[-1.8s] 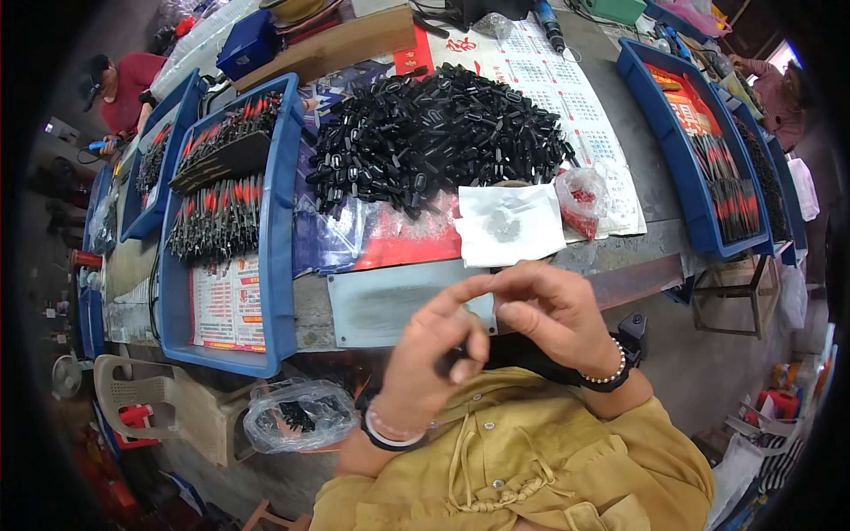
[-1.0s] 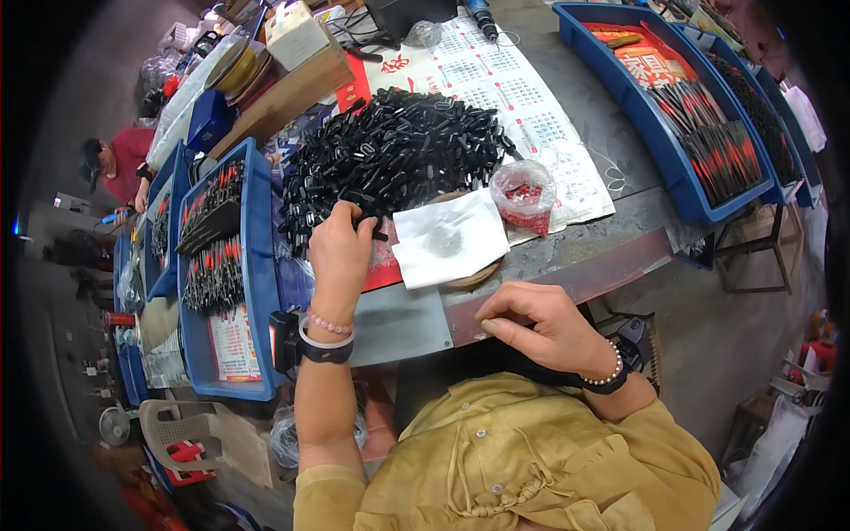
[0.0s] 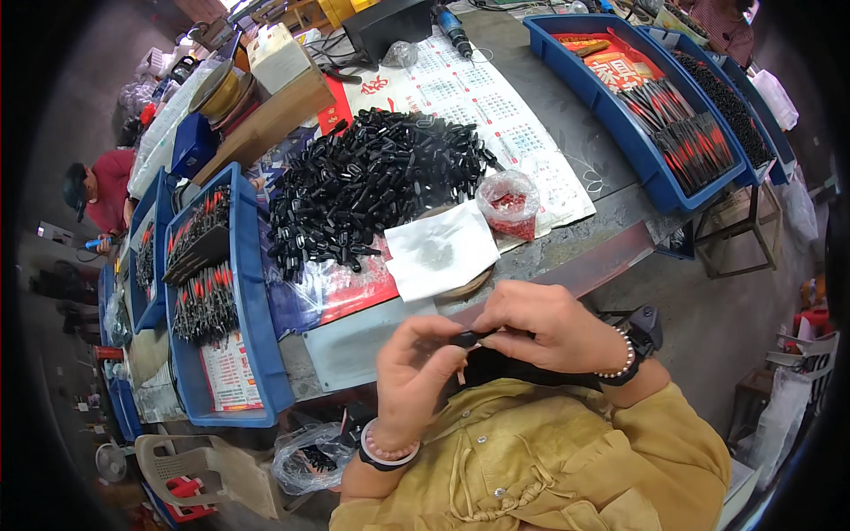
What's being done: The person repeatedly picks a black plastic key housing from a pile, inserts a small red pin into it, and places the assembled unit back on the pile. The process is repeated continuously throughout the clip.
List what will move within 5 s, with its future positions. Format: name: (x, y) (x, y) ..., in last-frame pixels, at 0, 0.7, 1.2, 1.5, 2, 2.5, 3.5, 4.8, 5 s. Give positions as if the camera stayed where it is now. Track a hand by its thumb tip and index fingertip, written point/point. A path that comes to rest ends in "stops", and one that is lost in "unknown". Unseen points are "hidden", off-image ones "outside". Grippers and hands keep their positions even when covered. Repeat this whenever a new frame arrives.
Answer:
black plastic housing: (466, 340) (448, 334) (433, 332) (438, 336) (454, 326) (468, 304) (461, 337) (459, 319) (457, 323)
handful of black plastic housings: (427, 371) (431, 377) (417, 378) (415, 381) (429, 376) (452, 359) (437, 367) stops
left hand: (457, 347)/(454, 325) (432, 332)/(453, 321) (419, 332)/(435, 325) (421, 339)/(435, 328) (436, 333)/(447, 321) (455, 311)/(461, 298) (463, 352)/(450, 339) (458, 335)/(450, 304) (457, 341)/(449, 313)
right hand: (494, 344)/(486, 326) (529, 214)/(525, 205) (514, 204)/(520, 202) (516, 206)/(521, 200) (524, 202)/(524, 195) (504, 205)/(503, 205) (474, 330)/(475, 323) (470, 318)/(469, 305) (465, 326)/(468, 312)

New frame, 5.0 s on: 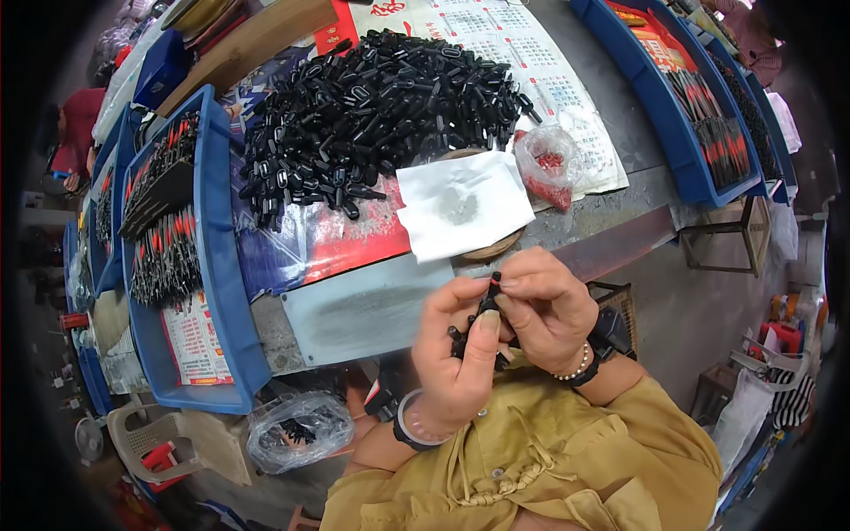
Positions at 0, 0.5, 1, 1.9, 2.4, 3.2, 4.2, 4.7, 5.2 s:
black plastic housing: (490, 296) (492, 302) (489, 306) (295, 439) hidden hidden hidden hidden hidden
handful of black plastic housings: (460, 342) (460, 350) (457, 351) (297, 450) hidden hidden hidden hidden hidden
black plastic housing: hidden hidden hidden hidden hidden (369, 193) (342, 229) stops
black plastic housing: hidden hidden hidden hidden hidden hidden (281, 221) (413, 304) (453, 314)
left hand: (488, 318)/(478, 283) (493, 328)/(477, 289) (491, 328)/(473, 291) (302, 432)/(298, 424) (271, 425)/(270, 425) (361, 202)/(352, 184) (290, 229)/(281, 201) (407, 307)/(410, 266) (455, 331)/(460, 288)
right hand: (497, 299)/(508, 284) (512, 301)/(514, 286) (509, 304)/(507, 293) (408, 382)/(400, 379) (402, 399)/(395, 393) (537, 327)/(530, 320) (546, 168)/(552, 172) (535, 170)/(549, 172) (551, 161)/(547, 148)

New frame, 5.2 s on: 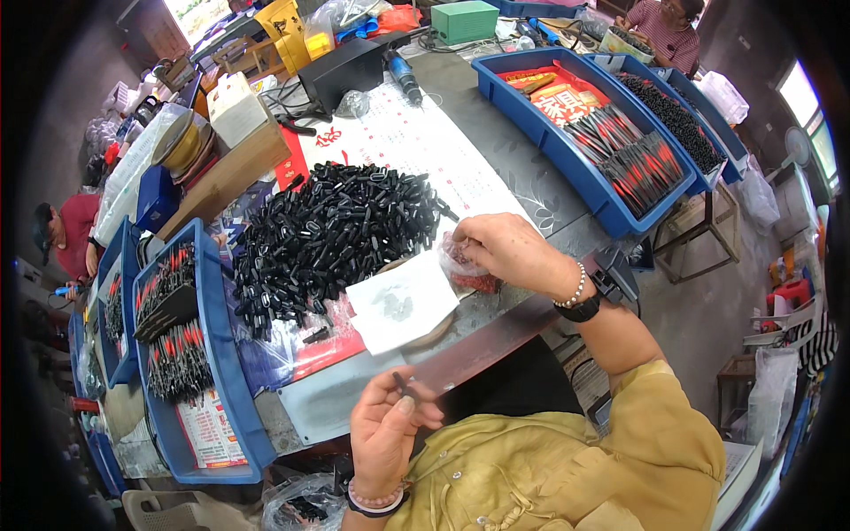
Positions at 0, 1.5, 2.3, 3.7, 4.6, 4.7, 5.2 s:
black plastic housing: (404, 389) (432, 402) (436, 413) (428, 410) (428, 410) (424, 411) (410, 400)
left hand: (406, 401)/(407, 369) (436, 413)/(423, 399) (448, 418)/(429, 401) (445, 417)/(414, 386) (445, 415)/(407, 396) (446, 417)/(403, 397) (419, 416)/(395, 392)
right hand: (473, 249)/(467, 239) (433, 381)/(424, 377) (439, 406)/(439, 394) (440, 399)/(436, 395) (417, 398)/(415, 395) (416, 405)/(415, 402) (428, 396)/(413, 384)

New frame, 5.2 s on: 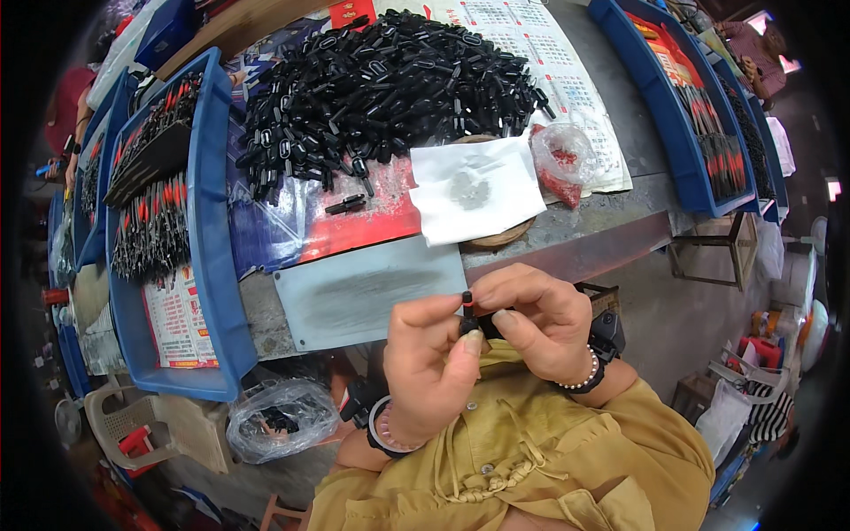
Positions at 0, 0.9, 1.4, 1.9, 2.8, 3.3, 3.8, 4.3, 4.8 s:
black plastic housing: (469, 317) (477, 317) (483, 332) (479, 327) (483, 333) (482, 329) (471, 327) (478, 315) (473, 316)
small red pin: (467, 304) (478, 302) (479, 307) (480, 312) (483, 312) (485, 312) (481, 310) (477, 309) (469, 307)
left hand: (472, 340)/(447, 302) (482, 333)/(446, 283) (489, 350)/(463, 290) (485, 345)/(458, 296) (490, 338)/(479, 296) (492, 336)/(471, 293) (479, 333)/(461, 298) (467, 326)/(463, 300) (456, 307)/(460, 297)
right hand: (495, 317)/(486, 298) (485, 308)/(484, 277) (496, 305)/(489, 281) (497, 319)/(499, 297) (494, 320)/(490, 293) (505, 298)/(488, 294) (483, 342)/(469, 312) (489, 324)/(476, 310) (485, 333)/(478, 324)

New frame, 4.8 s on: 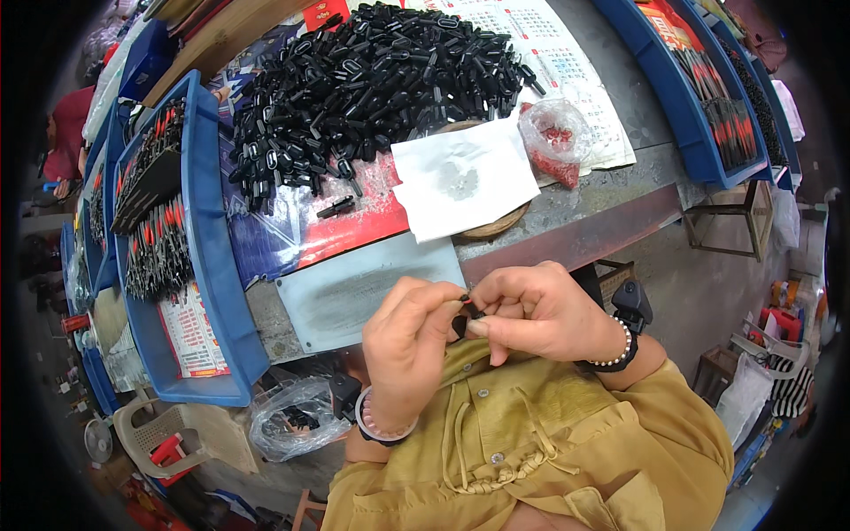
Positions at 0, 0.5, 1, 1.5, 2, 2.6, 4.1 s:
black plastic housing: (469, 311) (462, 304) (452, 305) (446, 304) (443, 306) (424, 306) (432, 296)
small red pin: (465, 301) (457, 295) (445, 293) (445, 298) (442, 299) (407, 294) hidden
left hand: (452, 302)/(455, 291) (442, 315)/(448, 296) (438, 317)/(424, 291) (440, 310)/(426, 297) (438, 316)/(421, 304) (411, 314)/(391, 278) (414, 299)/(418, 265)
right hand: (481, 327)/(475, 317) (473, 318)/(458, 302) (463, 317)/(465, 277) (455, 324)/(453, 271) (451, 322)/(449, 271) (448, 334)/(444, 295) (518, 265)/(517, 228)

